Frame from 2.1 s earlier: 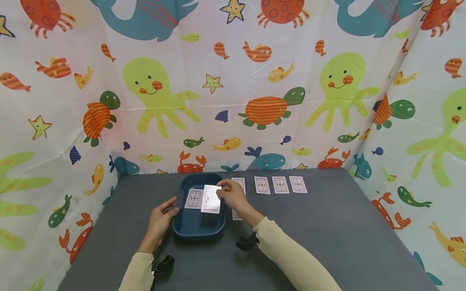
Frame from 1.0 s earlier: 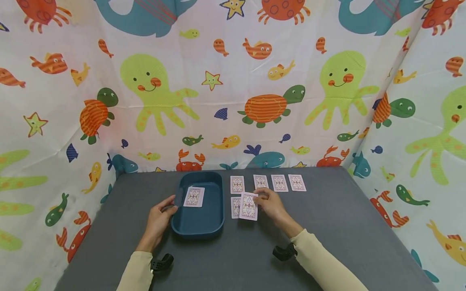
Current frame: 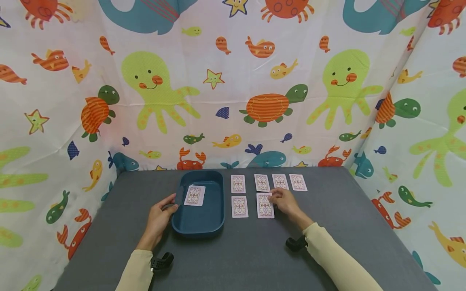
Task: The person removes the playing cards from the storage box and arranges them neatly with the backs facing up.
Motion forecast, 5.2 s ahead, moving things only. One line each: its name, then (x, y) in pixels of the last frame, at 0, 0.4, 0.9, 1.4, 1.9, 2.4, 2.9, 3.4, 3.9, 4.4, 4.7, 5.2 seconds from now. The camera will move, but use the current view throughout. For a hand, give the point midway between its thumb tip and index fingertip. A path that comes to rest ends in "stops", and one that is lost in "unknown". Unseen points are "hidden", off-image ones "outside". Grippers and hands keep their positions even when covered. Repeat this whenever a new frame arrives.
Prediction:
right hand: (271, 196) (271, 196) (270, 196) (272, 193) (267, 183) (255, 177) (240, 177) (221, 174) (206, 173) (197, 172) (195, 175) (196, 177)

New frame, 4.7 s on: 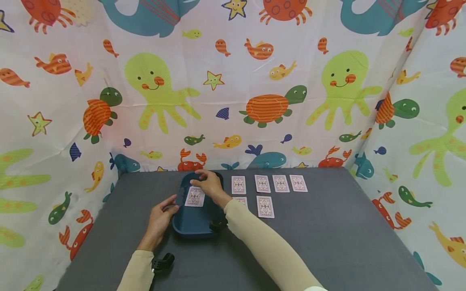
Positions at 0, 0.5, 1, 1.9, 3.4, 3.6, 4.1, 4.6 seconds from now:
red-patterned playing card: (195, 196) (195, 196) (195, 196) (196, 196) (191, 187) (196, 186) (213, 189) (234, 195)
right hand: (196, 176) (197, 178) (199, 184) (201, 190) (198, 176) (203, 175) (220, 177) (240, 183)

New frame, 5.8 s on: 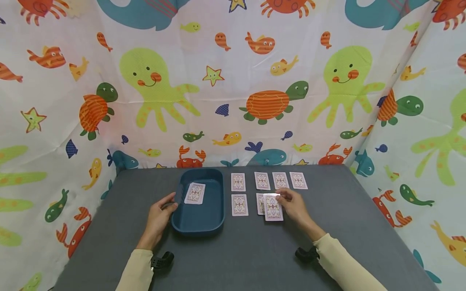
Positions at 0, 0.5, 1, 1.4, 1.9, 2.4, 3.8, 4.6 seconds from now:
red-patterned playing card: (273, 207) (284, 205) stops
right hand: (277, 194) (288, 192) (292, 193) (291, 193) (290, 193) (292, 191) (252, 181) (225, 178)

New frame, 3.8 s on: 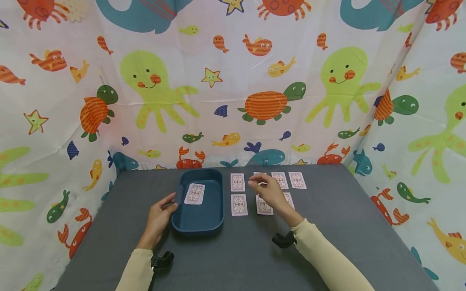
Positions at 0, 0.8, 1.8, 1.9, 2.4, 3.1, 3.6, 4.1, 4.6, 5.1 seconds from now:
right hand: (251, 181) (224, 178) (201, 172) (200, 171) (199, 172) (200, 182) (202, 186) (200, 188) (201, 183) (199, 178)

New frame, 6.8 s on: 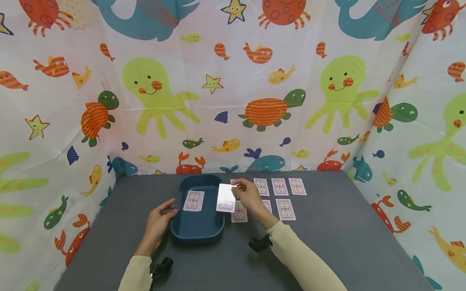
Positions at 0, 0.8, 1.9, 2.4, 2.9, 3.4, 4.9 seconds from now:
red-patterned playing card: (226, 198) (258, 202) (295, 208) (305, 210) stops
right hand: (234, 186) (263, 188) (300, 195) (308, 197) (309, 198) (308, 198) (279, 187)

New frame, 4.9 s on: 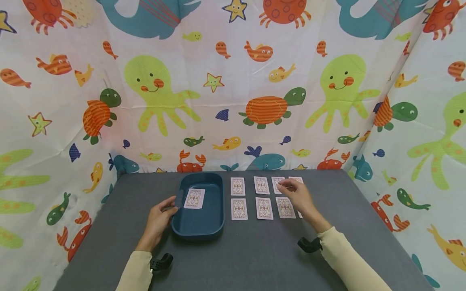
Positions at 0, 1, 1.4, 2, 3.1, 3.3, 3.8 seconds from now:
right hand: (279, 185) (252, 186) (242, 186) (225, 185) (197, 179) stops

